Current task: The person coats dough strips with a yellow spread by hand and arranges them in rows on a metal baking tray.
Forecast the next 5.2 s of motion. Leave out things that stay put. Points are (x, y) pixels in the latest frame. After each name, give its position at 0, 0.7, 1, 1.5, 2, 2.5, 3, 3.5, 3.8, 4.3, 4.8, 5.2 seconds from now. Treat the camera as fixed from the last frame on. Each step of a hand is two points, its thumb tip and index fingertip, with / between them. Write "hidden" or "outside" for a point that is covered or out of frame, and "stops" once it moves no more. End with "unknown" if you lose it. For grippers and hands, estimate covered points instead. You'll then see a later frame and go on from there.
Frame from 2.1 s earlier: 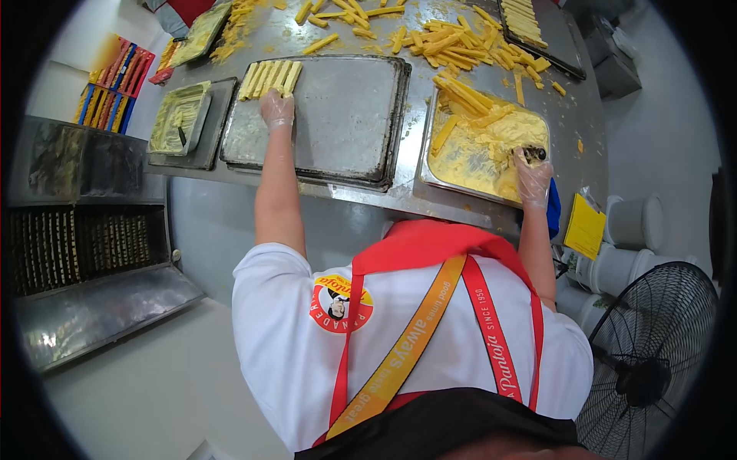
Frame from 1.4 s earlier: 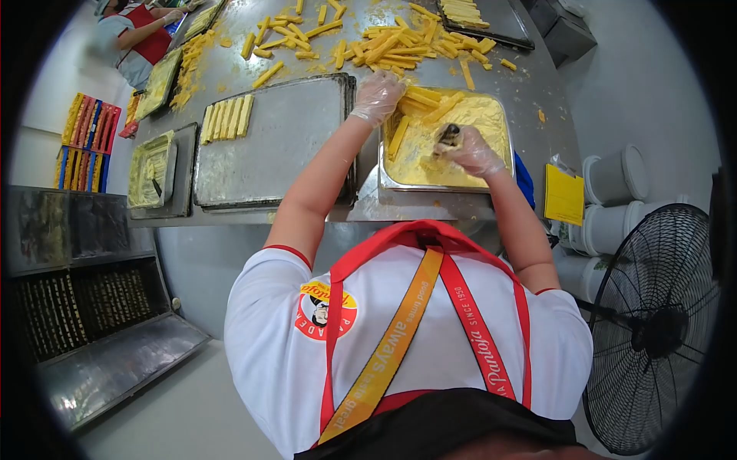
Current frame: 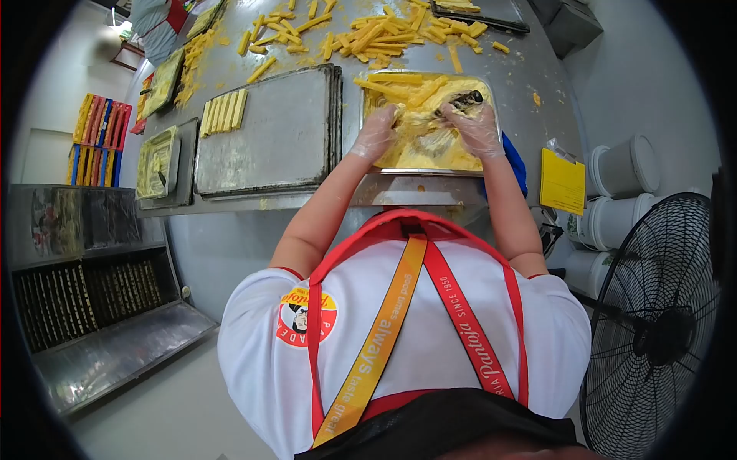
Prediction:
black-handled spreading spatula: (464, 101) (474, 110) (442, 126) (448, 110) (475, 100) (459, 103) (476, 112) (435, 127) (426, 123) (466, 109) stops
yellow dough strip: (417, 115) (247, 106) stops
yellow dough strip: hidden hidden hidden (378, 93) (413, 119) (409, 120) (257, 101) stops
left hand: (398, 129)/(397, 116) (243, 126)/(240, 126) (254, 126)/(238, 125) (363, 90)/(360, 86) (392, 126)/(391, 104) (387, 129)/(387, 119) (257, 116)/(251, 119) (257, 120)/(245, 121) (358, 91)/(357, 75) (386, 122)/(388, 110) (393, 124)/(389, 109) (394, 131)/(387, 123)
right hand: (445, 107)/(447, 105) (458, 113)/(464, 114) (428, 133)/(430, 126) (436, 120)/(439, 115) (458, 103)/(464, 99) (441, 106)/(443, 108) (459, 113)/(463, 112) (425, 129)/(429, 124) (420, 125)/(422, 115) (453, 118)/(457, 113) (449, 106)/(457, 100) (448, 107)/(450, 104)

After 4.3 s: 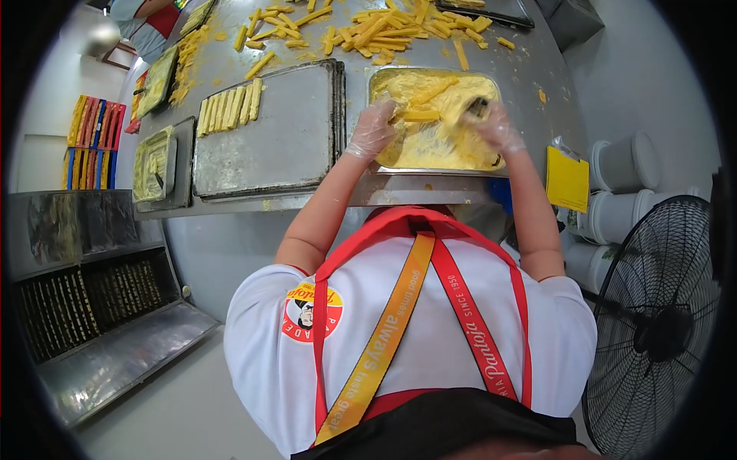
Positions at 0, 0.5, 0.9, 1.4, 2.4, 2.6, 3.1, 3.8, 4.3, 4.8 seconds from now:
black-handled spreading spatula: (476, 108) (478, 100) (478, 106) (476, 114) (477, 101) (460, 123) (484, 106) (476, 93) (484, 108) (448, 119)
yellow dough strip: (417, 115) (424, 117) (422, 118) (271, 94) (263, 97) stops
yellow dough strip: hidden hidden (432, 90) (432, 90) (445, 81) (437, 87) (427, 108) (421, 114) (276, 91) (274, 94)
left hand: (394, 121)/(396, 108) (400, 122)/(396, 107) (402, 130)/(394, 121) (268, 112)/(261, 114) (432, 86)/(432, 79) (418, 95)/(416, 92) (402, 112)/(399, 107) (394, 126)/(393, 119) (270, 113)/(263, 110) (278, 123)/(263, 123)
right hand: (462, 117)/(466, 112) (459, 105)/(466, 99) (459, 107)/(461, 104) (461, 117)/(466, 115) (465, 108)/(469, 103) (456, 124)/(458, 117) (469, 118)/(473, 110) (459, 99)/(462, 100) (465, 106)/(470, 105) (433, 124)/(437, 120)

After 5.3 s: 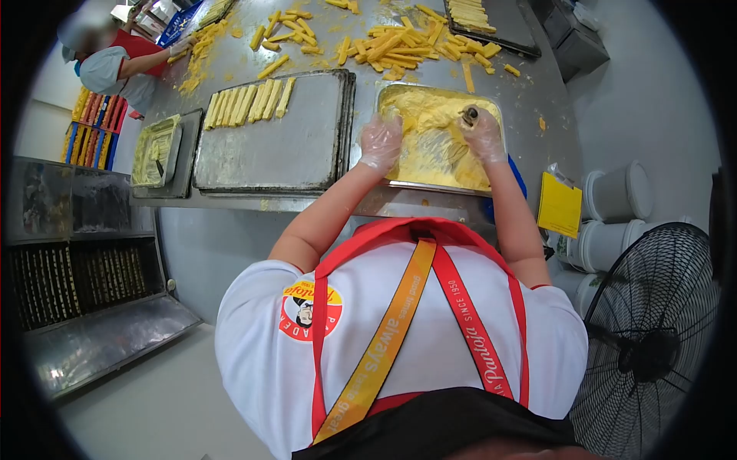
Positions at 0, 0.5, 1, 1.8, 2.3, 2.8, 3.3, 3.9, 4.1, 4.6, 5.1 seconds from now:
black-handled spreading spatula: (470, 116) (476, 116) (471, 113) (453, 123) (396, 147) hidden hidden hidden hidden hidden hidden
yellow dough strip: (393, 121) (423, 127) (417, 133) (294, 95) stops
bunch of yellow dough strips: hidden hidden hidden hidden hidden hidden (215, 42) (215, 42) (232, 30) (246, 26) (286, 35)
left hand: (394, 131)/(394, 124) (397, 138)/(399, 122) (401, 140)/(392, 133) (292, 111)/(288, 110) (256, 127)/(247, 119) (220, 141)/(212, 138) stops
right hand: (458, 121)/(464, 116) (458, 118)/(459, 116) (456, 118)/(460, 116) (440, 128)/(446, 123) (388, 149)/(387, 144) (303, 85)/(301, 80) (269, 65)/(268, 64) (292, 38)/(293, 31) (294, 28)/(302, 23) (285, 30)/(292, 27) (341, 44)/(339, 30)

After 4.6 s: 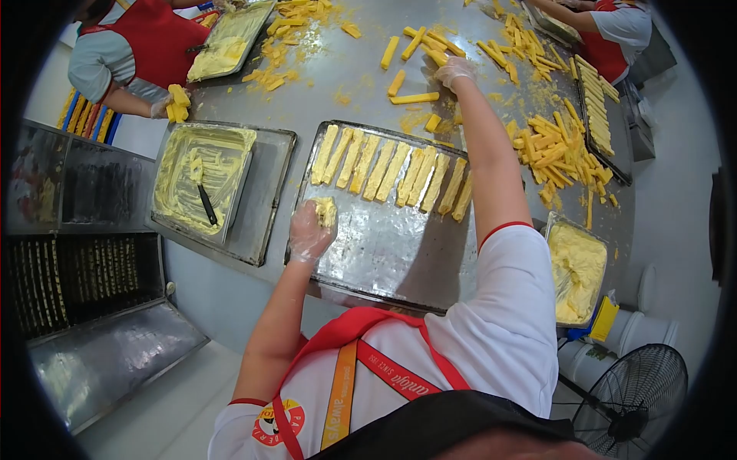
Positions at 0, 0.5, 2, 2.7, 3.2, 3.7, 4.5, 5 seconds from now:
bunch of yellow dough strips: (439, 58) (530, 143) (557, 227) (557, 227) hidden hidden hidden hidden
bunch of yellow dough strips: hidden hidden (495, 58) (508, 78) (534, 97) (564, 236) (559, 243) (557, 247)
right hand: (444, 70)/(449, 68) (533, 151)/(538, 132) (441, 126)/(431, 105) (497, 98)/(507, 89) (536, 114)/(545, 94) (564, 254)/(578, 218) (484, 102)/(485, 93) (405, 43)/(417, 43)

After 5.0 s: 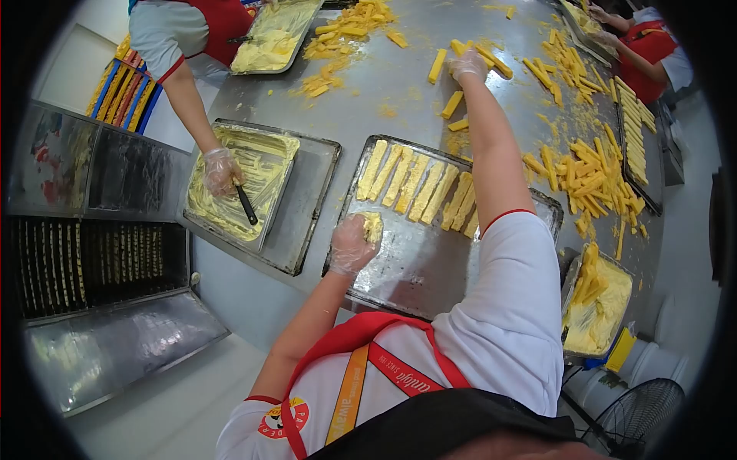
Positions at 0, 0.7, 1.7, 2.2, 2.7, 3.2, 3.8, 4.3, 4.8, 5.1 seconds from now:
black-handled spreading spatula: (565, 331) (565, 331) (565, 331) (565, 331) (565, 331) (565, 331) (550, 344) (577, 328) (609, 333) (609, 331)
bunch of yellow dough strips: (479, 56) (474, 57) (461, 116) (554, 131) (621, 274) (598, 254) (598, 265) stops
yellow dough strip: hidden hidden hidden hidden hidden hidden hidden (597, 310) (613, 347) (603, 343)
left hand: (375, 228)/(367, 223) (375, 230)/(367, 223) (372, 225)/(364, 220) (370, 220)/(362, 213) (372, 210)/(362, 198) (454, 278)/(445, 267) (602, 303)/(603, 280) (598, 287)/(599, 268) (604, 332)/(605, 318) (587, 332)/(594, 320)
right hand: (454, 58)/(465, 57) (466, 52)/(465, 48) (483, 125)/(471, 99) (557, 165)/(567, 133) (609, 301)/(626, 276) (597, 273)/(611, 241) (561, 353)/(564, 344) (579, 342)/(583, 339) (605, 351)/(607, 344) (611, 342)/(614, 335)

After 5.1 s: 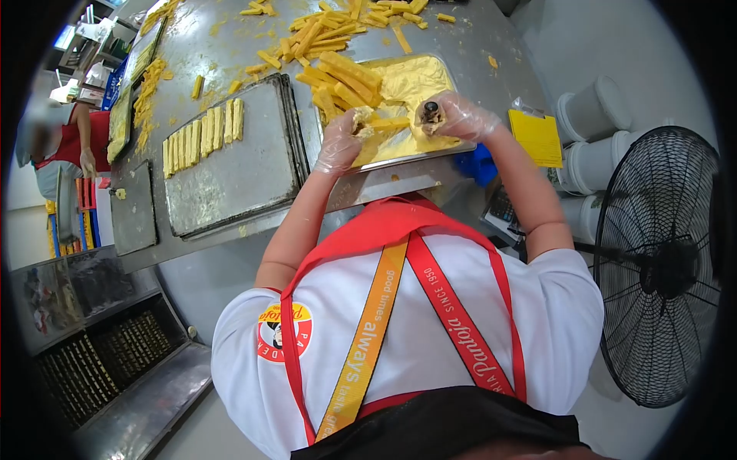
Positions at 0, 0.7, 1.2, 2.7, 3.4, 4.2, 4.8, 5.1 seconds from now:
black-handled spreading spatula: (431, 113) (445, 95) (444, 91) (411, 121) (414, 101) (438, 96) (443, 86) (446, 87)
yellow dough strip: (388, 123) (390, 119) (391, 125) (249, 112) stops
yellow dough strip: hidden hidden hidden hidden (326, 115) (388, 120) stops
left hand: (369, 130)/(364, 115) (372, 131)/(362, 108) (373, 140)/(367, 130) (255, 136)/(234, 135) (319, 107)/(308, 103) (368, 135)/(360, 117) (372, 131)/(358, 111) (372, 137)/(366, 124)
right hand: (424, 117)/(424, 109) (426, 99)/(428, 95) (425, 103)/(429, 92) (394, 134)/(394, 126) (403, 106)/(408, 97) (420, 104)/(423, 97) (422, 93)/(425, 87) (428, 95)/(437, 89)

